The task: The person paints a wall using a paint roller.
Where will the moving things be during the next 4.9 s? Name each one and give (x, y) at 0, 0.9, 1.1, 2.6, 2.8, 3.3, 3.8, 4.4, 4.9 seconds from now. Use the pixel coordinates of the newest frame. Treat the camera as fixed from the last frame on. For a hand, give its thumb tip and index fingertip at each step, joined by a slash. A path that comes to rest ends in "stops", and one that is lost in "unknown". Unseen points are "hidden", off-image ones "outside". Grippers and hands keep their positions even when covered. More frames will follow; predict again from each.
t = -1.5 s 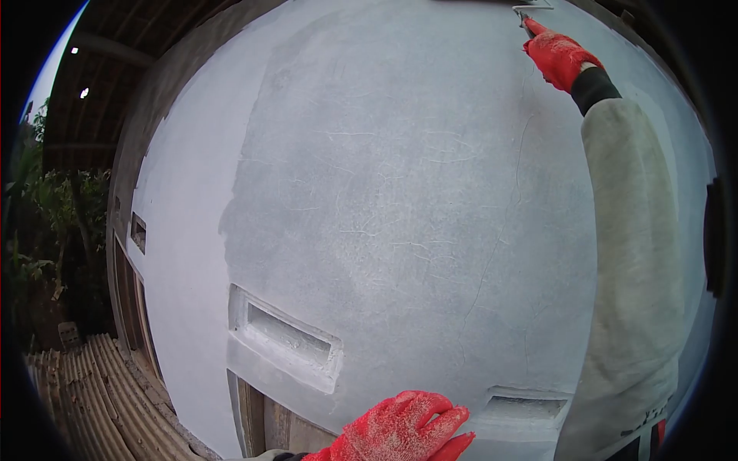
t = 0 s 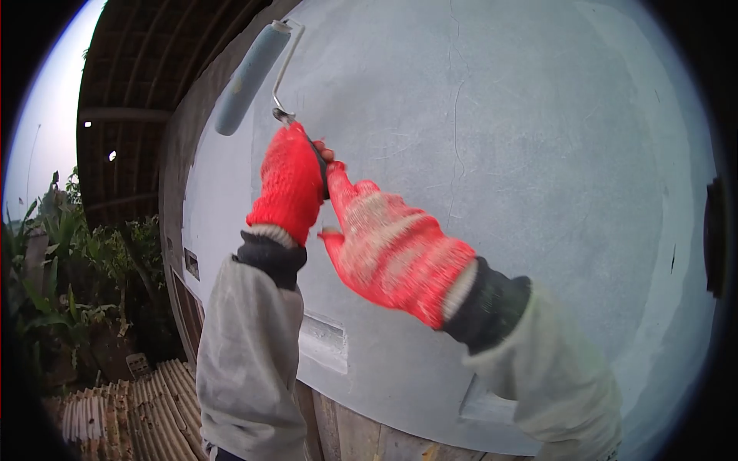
paint roller with light blue sleeve: (253, 78) (264, 78) (269, 73) (276, 85) (275, 72) (288, 243) (337, 256) (449, 294) (515, 342)
left hand: (315, 129)/(319, 144) (272, 113)/(275, 119) (273, 113)/(278, 119) (277, 136)/(277, 135) (275, 119)/(277, 119) (284, 336)/(280, 318) (337, 376)/(330, 354) (451, 426)/(445, 402) (484, 458)/(492, 436)
right hand: (337, 235)/(342, 171) (531, 337)/(505, 288) (510, 338)/(485, 296) (490, 369)/(473, 336) (485, 369)/(466, 336) (416, 411)/(407, 397) (356, 425)/(369, 397) (455, 440)/(457, 412) (479, 456)/(481, 436)

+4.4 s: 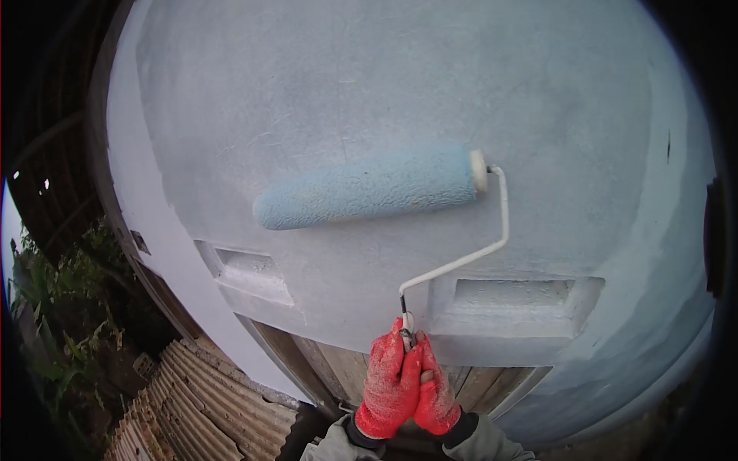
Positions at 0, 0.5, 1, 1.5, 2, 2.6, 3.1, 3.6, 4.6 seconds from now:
paint roller with light blue sleeve: (375, 188) (477, 237) (499, 246) (502, 253) (496, 274) (528, 177) (539, 34) outside outside
left hand: (415, 356)/(400, 326) (465, 390)/(469, 361) (481, 401)/(491, 371) (485, 416)/(485, 379) (484, 428)/(492, 400) (489, 425)/(492, 383) (483, 453)/(495, 417) (480, 457)/(499, 426) outside/(493, 439)
right hand: (422, 375)/(421, 334) (461, 381)/(459, 356) (487, 365)/(513, 332) (485, 380)/(509, 347) (465, 406)/(481, 386) (511, 365)/(540, 329) (555, 298)/(586, 248) (611, 180)/(625, 128) (618, 166)/(625, 104)

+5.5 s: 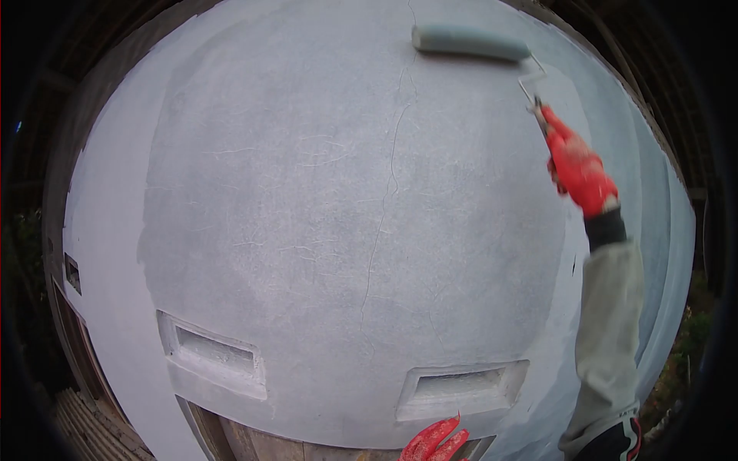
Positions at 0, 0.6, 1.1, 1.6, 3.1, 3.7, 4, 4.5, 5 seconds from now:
paint roller with light blue sleeve: (473, 43) (479, 126) (487, 186) (464, 278) (342, 304) (338, 347) (392, 151) (458, 57) (366, 225)
left hand: outside/(462, 432) outside/(462, 437) outside/(464, 436) outside/(427, 440) (363, 423)/(358, 406) (366, 442)/(361, 435) (372, 324)/(368, 341) (426, 127)/(403, 160) (353, 378)/(351, 394)
right hand: (548, 121)/(542, 118) (524, 280)/(534, 241) (488, 359)/(509, 321) (446, 425)/(469, 391) (432, 448)/(425, 432) (401, 457)/(395, 439) (407, 456)/(401, 442) (417, 445)/(412, 431) outside

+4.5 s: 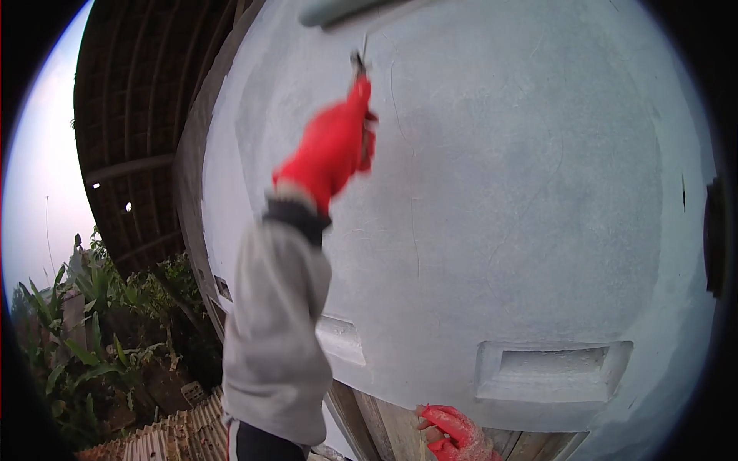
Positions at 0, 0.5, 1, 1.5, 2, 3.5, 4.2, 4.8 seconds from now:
paint roller with light blue sleeve: (344, 8) (395, 198) (313, 64) (341, 210) (303, 108) outside outside outside
left hand: (368, 90)/(375, 130) (389, 348)/(391, 364) (312, 170)/(324, 202) (346, 323)/(361, 348) (341, 224)/(352, 252) (469, 273)/(451, 219) (380, 271)/(365, 230) (391, 291)/(380, 244)
right hand: (435, 430)/(425, 413) (435, 458)/(424, 446) (445, 449)/(436, 434) (444, 459)/(437, 450) (409, 434)/(408, 410) outside outside outside

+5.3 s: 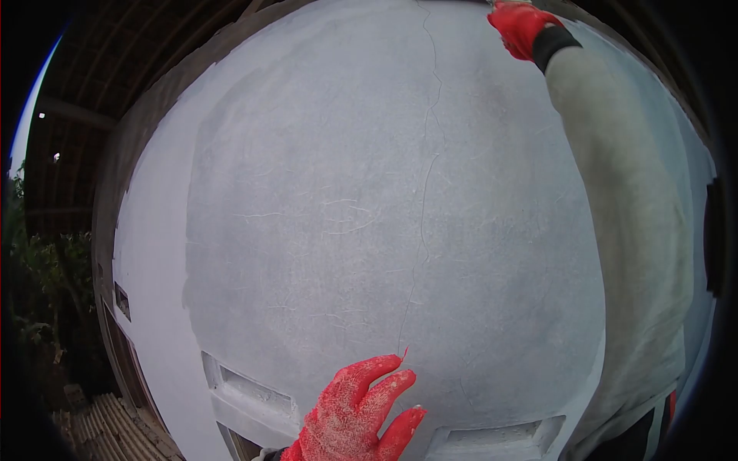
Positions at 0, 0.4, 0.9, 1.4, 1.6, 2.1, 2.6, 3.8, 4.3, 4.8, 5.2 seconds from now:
paint roller with light blue sleeve: (484, 1) (488, 2) (456, 4) outside (428, 1) outside (403, 1) (448, 27) (411, 6) (380, 14) (363, 15)
right hand: (510, 35)/(504, 26) (509, 42)/(505, 38) (492, 40)/(493, 33) (488, 37)/(480, 35) (493, 51)/(485, 47) (470, 37)/(461, 32) (469, 55)/(460, 47) (453, 55)/(451, 39) (420, 45)/(412, 35) (439, 57)/(432, 47) (446, 64)/(439, 58)

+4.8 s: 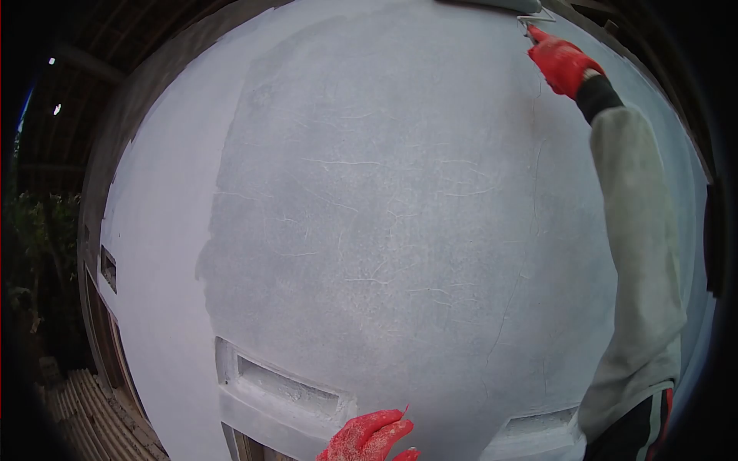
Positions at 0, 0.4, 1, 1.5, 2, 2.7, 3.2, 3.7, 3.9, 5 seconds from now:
paint roller with light blue sleeve: (496, 3) outside (502, 21) (529, 29) (543, 52) (482, 15) (402, 14) (384, 12) outside (436, 8)
left hand: (410, 450)/(410, 422) (407, 455)/(408, 427) (477, 411)/(481, 375) (552, 171)/(522, 161) (556, 154)/(534, 160) (478, 73)/(472, 83) (382, 64)/(379, 70) (348, 46)/(343, 49) (354, 26)/(348, 27) (405, 34)/(394, 37)
right hand: (540, 58)/(534, 48) (550, 66)/(542, 58) (561, 127)/(561, 94) (544, 128)/(529, 121) (533, 145)/(516, 157) (603, 289)/(601, 257) (598, 353)/(596, 326) (557, 379)/(558, 347) (557, 371)/(557, 337) (584, 344)/(584, 309)

